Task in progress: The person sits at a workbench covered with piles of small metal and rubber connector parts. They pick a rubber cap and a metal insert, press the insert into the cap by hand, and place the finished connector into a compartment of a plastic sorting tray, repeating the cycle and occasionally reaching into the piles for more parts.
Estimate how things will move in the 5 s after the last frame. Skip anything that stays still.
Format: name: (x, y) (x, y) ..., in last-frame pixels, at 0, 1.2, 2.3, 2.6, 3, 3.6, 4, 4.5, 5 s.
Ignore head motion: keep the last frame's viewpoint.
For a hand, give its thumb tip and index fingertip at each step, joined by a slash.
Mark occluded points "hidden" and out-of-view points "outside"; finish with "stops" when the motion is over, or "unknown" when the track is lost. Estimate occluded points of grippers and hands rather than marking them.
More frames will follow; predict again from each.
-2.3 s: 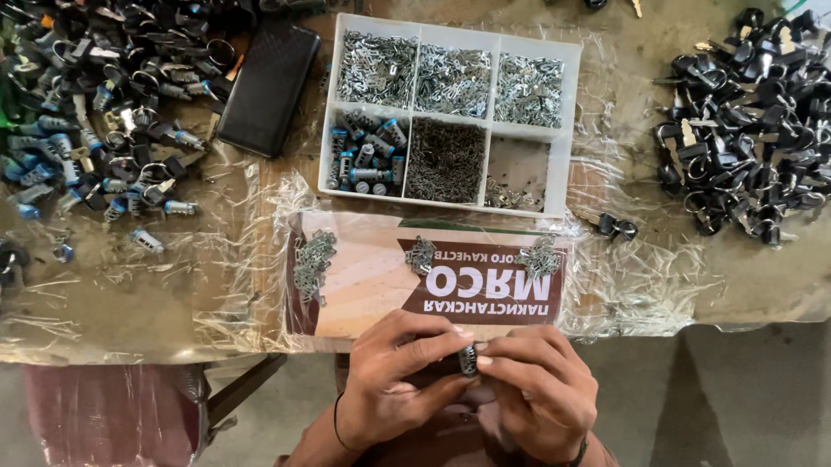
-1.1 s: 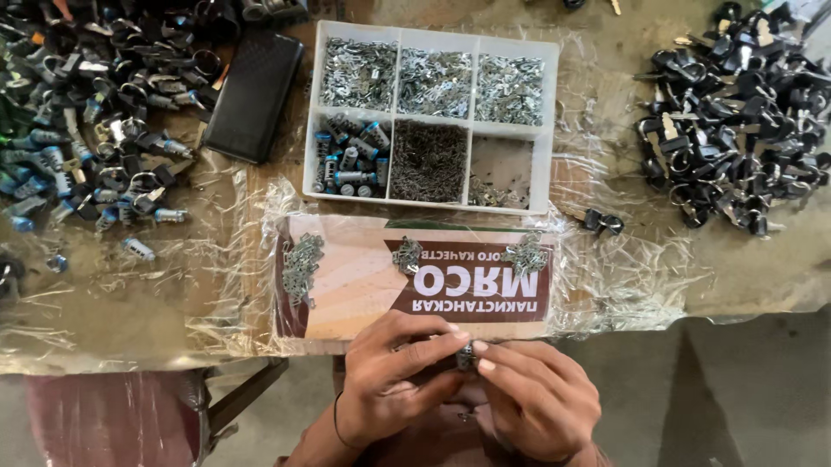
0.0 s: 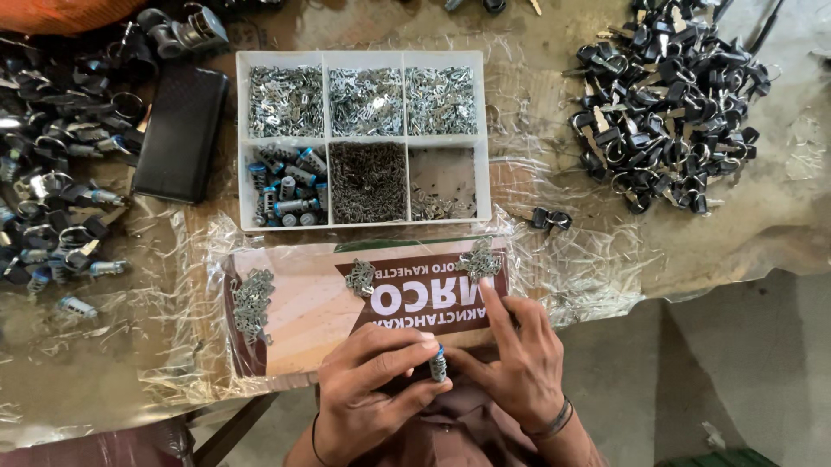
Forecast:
grey lock cylinder with blue cap: (438, 363) (443, 365) (297, 355) (290, 358) (412, 347) (419, 347) (437, 325) (414, 314) (415, 323)
pair of black-headed keys on a ring: (549, 219) (549, 219) (549, 219) (549, 219) (549, 219) (549, 219) (549, 219) (552, 196) (465, 327)
left hand: (445, 384)/(430, 344) (445, 385)/(436, 345) (318, 371)/(276, 345) (311, 368)/(267, 348) (422, 365)/(398, 330) (421, 368)/(403, 331) (422, 352)/(427, 321) (412, 327)/(412, 307) (414, 334)/(414, 313)
right hand: (450, 350)/(488, 290) (475, 372)/(482, 363) (371, 356)/(368, 324) (344, 352)/(327, 307) (460, 350)/(456, 340) (443, 353)/(438, 330) (441, 335)/(445, 314) (540, 200)/(558, 181) (467, 332)/(471, 313)

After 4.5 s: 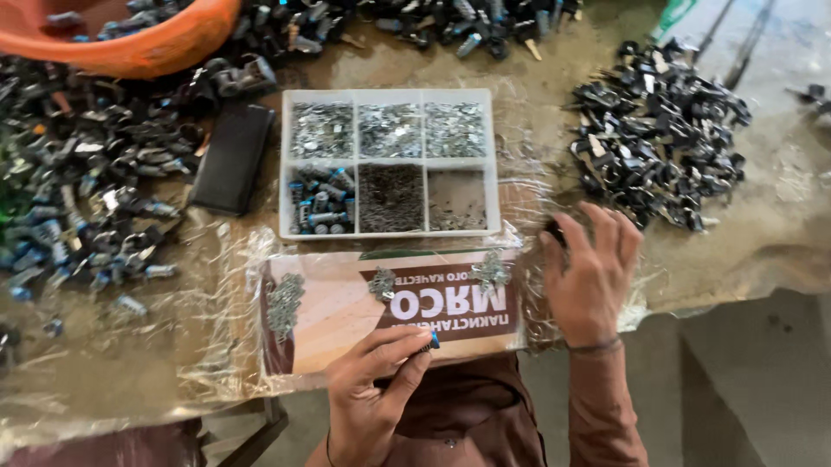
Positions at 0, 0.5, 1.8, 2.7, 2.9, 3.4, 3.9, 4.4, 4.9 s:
grey lock cylinder with blue cap: (427, 342) (429, 351) (432, 370) (435, 345) hidden hidden hidden hidden hidden
pair of black-headed keys on a ring: (556, 230) (477, 352) (451, 366) (465, 340) hidden hidden hidden hidden hidden
pair of black-headed keys on a ring: hidden hidden hidden hidden hidden hidden hidden (526, 250) (489, 253)
left hand: (425, 356)/(426, 335) (427, 363)/(428, 341) (431, 380)/(417, 365) (398, 347)/(411, 328) (363, 329)/(370, 305) (369, 330)/(370, 305) (373, 316)/(372, 294) (279, 217)/(276, 194) (260, 238)/(248, 214)
right hand: (547, 235)/(563, 217) (479, 362)/(483, 343) (455, 372)/(457, 353) (466, 348)/(462, 333) (470, 266)/(461, 273) (553, 144)/(572, 119) (593, 85)/(601, 72) (523, 256)/(528, 236) (467, 281)/(471, 252)

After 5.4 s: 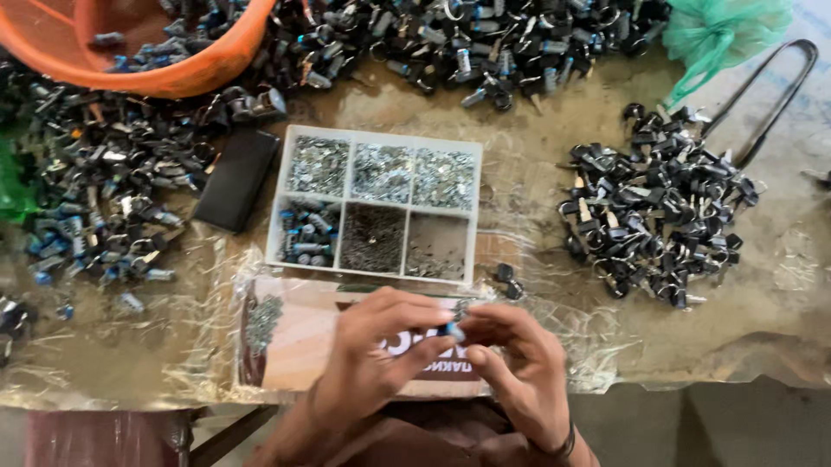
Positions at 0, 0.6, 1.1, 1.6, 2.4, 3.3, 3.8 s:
grey lock cylinder with blue cap: (453, 331) (447, 293) (425, 228) (426, 260) (439, 262) stops
left hand: (443, 343)/(440, 320) (444, 304)/(438, 269) (421, 257)/(422, 218) (431, 274)/(428, 236) (436, 277)/(441, 243) (450, 283)/(436, 247) (447, 281)/(443, 248)
right hand: (474, 353)/(478, 318) (462, 307)/(449, 281) (450, 228)/(452, 217) (457, 255)/(454, 256) (464, 260)/(459, 259) (474, 257)/(477, 246) (468, 262)/(472, 244)

